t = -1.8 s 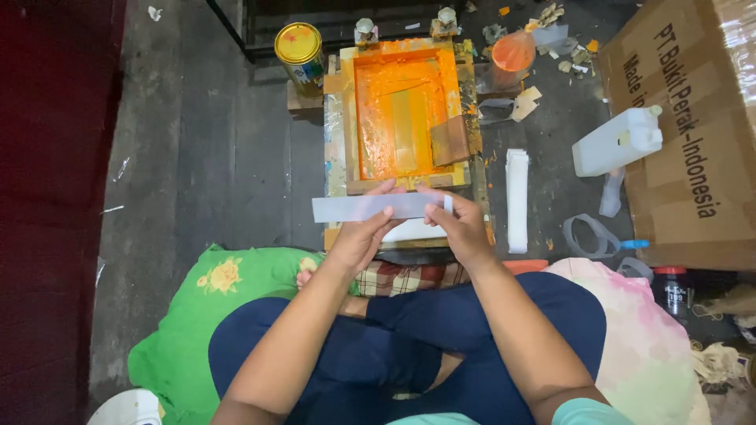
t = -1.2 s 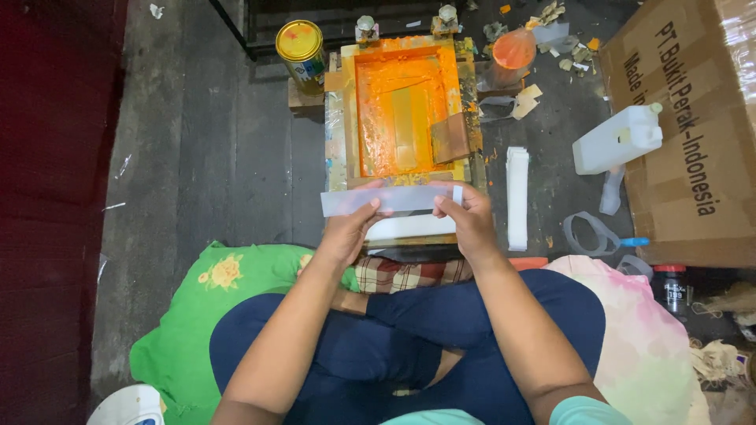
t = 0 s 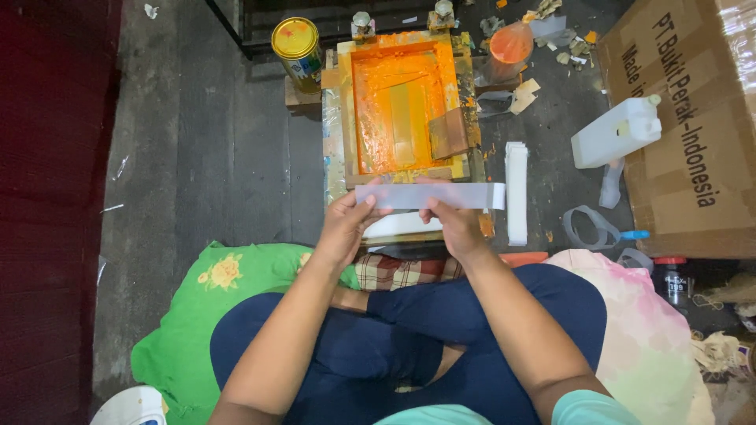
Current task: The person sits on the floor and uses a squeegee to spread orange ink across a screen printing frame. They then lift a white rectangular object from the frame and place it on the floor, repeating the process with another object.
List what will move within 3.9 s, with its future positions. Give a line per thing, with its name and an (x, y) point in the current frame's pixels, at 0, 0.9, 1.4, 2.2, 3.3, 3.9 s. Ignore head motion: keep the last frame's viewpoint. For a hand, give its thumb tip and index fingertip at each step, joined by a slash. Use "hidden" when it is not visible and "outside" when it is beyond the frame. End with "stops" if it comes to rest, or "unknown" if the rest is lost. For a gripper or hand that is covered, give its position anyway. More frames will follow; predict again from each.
translucent white plastic strip: (430, 196) (441, 198) (411, 190) (398, 181) (408, 185) (438, 201)
left hand: (373, 198)/(376, 180) (382, 200)/(386, 194) (353, 187)/(359, 182) (345, 185)/(340, 175) (350, 194)/(347, 177) (388, 209)/(380, 196)
right hand: (429, 199)/(421, 183) (424, 197)/(420, 184) (437, 187)/(434, 173) (452, 180)/(449, 172) (459, 180)/(460, 160) (414, 206)/(407, 189)

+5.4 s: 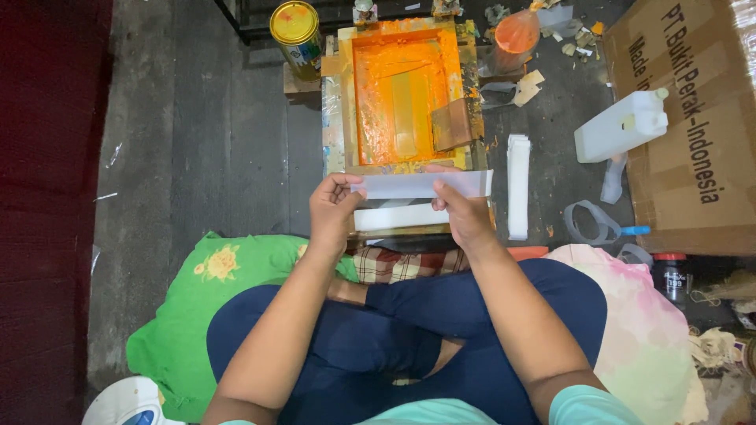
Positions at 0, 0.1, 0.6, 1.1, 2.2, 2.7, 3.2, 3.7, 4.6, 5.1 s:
translucent white plastic strip: (421, 185) (419, 185) (413, 182) (402, 177) (379, 185) (366, 201) (368, 202) (371, 201) (382, 193) (391, 188)
left hand: (365, 193)/(360, 180) (362, 193)/(358, 180) (354, 187)/(346, 182) (340, 184)/(325, 181) (372, 192)/(375, 167) (400, 204)/(404, 182) (395, 202)/(400, 184) (396, 203)/(401, 185) (383, 194)/(389, 175) (374, 191)/(379, 172)
right hand: (436, 181)/(431, 165) (438, 182)/(433, 168) (443, 178)/(439, 163) (451, 172)/(445, 159) (428, 186)/(425, 173) (409, 205)/(409, 194) (414, 202)/(414, 188) (415, 201)/(417, 187) (433, 188)/(435, 177) (443, 183)/(444, 173)

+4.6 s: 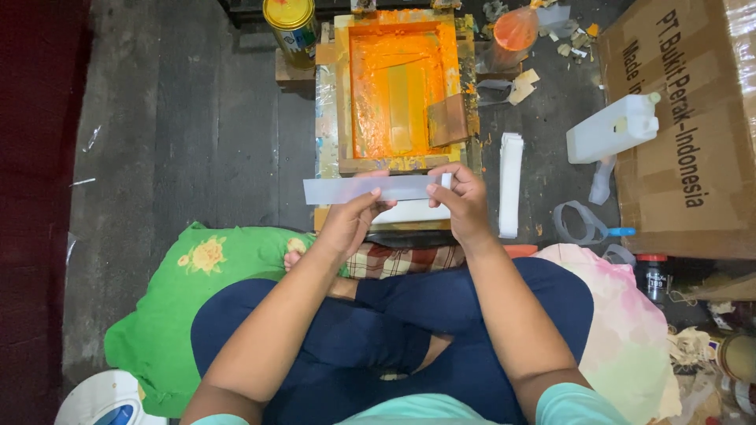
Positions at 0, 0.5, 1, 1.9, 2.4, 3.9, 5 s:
translucent white plastic strip: (377, 189) (386, 184) (394, 178) (378, 179) (406, 159) (390, 230) (410, 148)
wooden screen printing frame with orange ink: (399, 90) (399, 90) (399, 90) (399, 90) (399, 90) (408, 94) (413, 56)
left hand: (379, 190)/(385, 171) (369, 186)/(374, 167) (359, 180)/(364, 163) (336, 163)/(344, 156) (390, 194)/(392, 177) (375, 255)/(377, 236) (403, 177)/(398, 167)
right hand: (429, 185)/(431, 174) (439, 180)/(440, 170) (446, 177)/(447, 166) (422, 208)/(419, 194) (387, 212)/(389, 199) (440, 175)/(443, 147) (450, 109)/(467, 83)

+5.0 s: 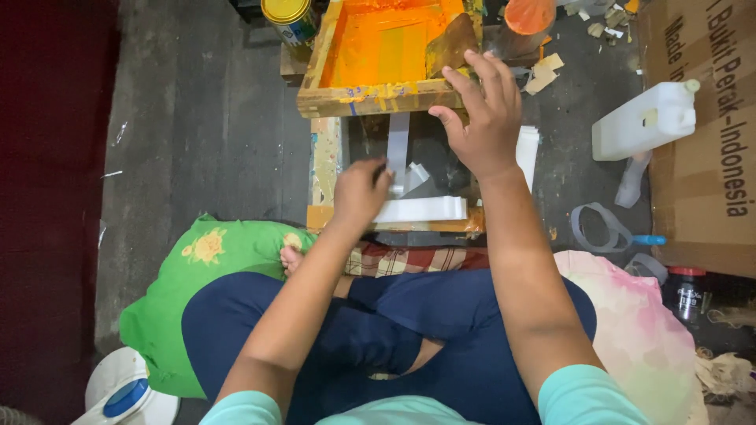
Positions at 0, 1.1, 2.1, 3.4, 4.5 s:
translucent white plastic strip: (398, 142) (398, 141) (396, 161) hidden hidden
wooden screen printing frame with orange ink: (387, 45) (395, 51) (393, 73) (394, 86) (394, 86)
wooden squeegee: (451, 47) (451, 47) (445, 91) (399, 79) (407, 88)
left hand: (391, 172)/(388, 162) (422, 198)/(409, 171) (402, 219)/(393, 187) (363, 194)/(350, 158) (362, 199)/(352, 162)
right hand: (432, 101)/(446, 72) (433, 103)/(449, 75) (432, 152)/(439, 86) (407, 88)/(390, 76) (414, 95)/(410, 89)

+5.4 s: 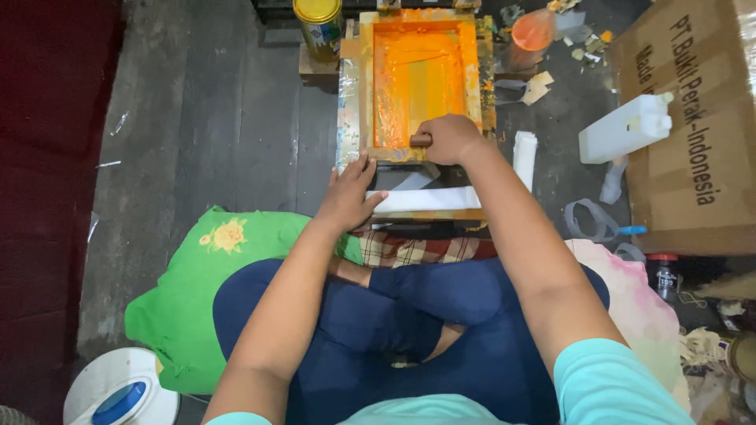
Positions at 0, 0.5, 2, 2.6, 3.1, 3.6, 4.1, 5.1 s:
wooden squeegee: (426, 139) (430, 75) (419, 74) (415, 139) (418, 140) (414, 88) (418, 145) (410, 102)
left hand: (387, 192)/(374, 162) (391, 183)/(377, 152) (388, 184)/(375, 148) (386, 190)/(372, 157) (390, 189)/(374, 159) (386, 179)/(376, 146) (381, 197)/(370, 163) (384, 183)/(374, 148)
right hand: (437, 150)/(423, 144) (437, 78)/(442, 86) (428, 80)/(423, 80) (421, 152)/(410, 139) (424, 151)/(414, 145) (412, 94)/(413, 76) (420, 155)/(415, 146) (414, 111)/(411, 103)

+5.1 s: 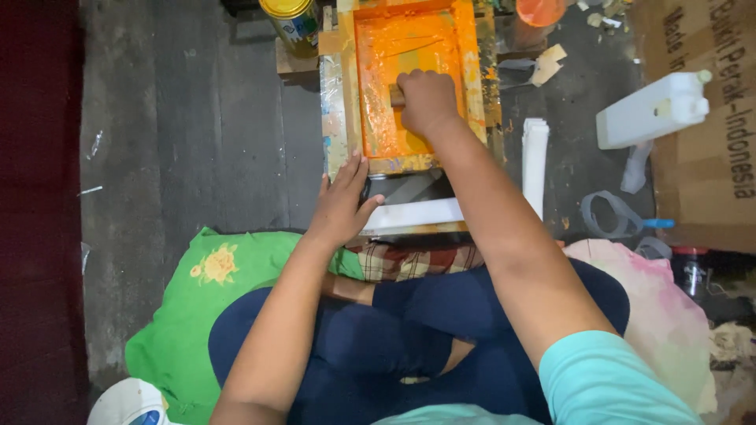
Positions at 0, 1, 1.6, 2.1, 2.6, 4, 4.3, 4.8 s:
wooden squeegee: (404, 96) (411, 132) (403, 90) (410, 137) (414, 71) (414, 77) (409, 87) (414, 144)
left hand: (380, 197)/(366, 157) (387, 203)/(367, 169) (382, 193)/(365, 159) (383, 199)/(365, 162) (384, 198)/(367, 163) (386, 191)/(368, 155) (386, 190)/(367, 155) (384, 208)/(364, 173)
right hand: (409, 106)/(405, 97) (419, 143)/(414, 144) (411, 112)/(405, 87) (422, 151)/(414, 146) (418, 81)/(418, 81) (425, 89)/(423, 89) (420, 108)/(408, 77) (418, 157)/(411, 137)

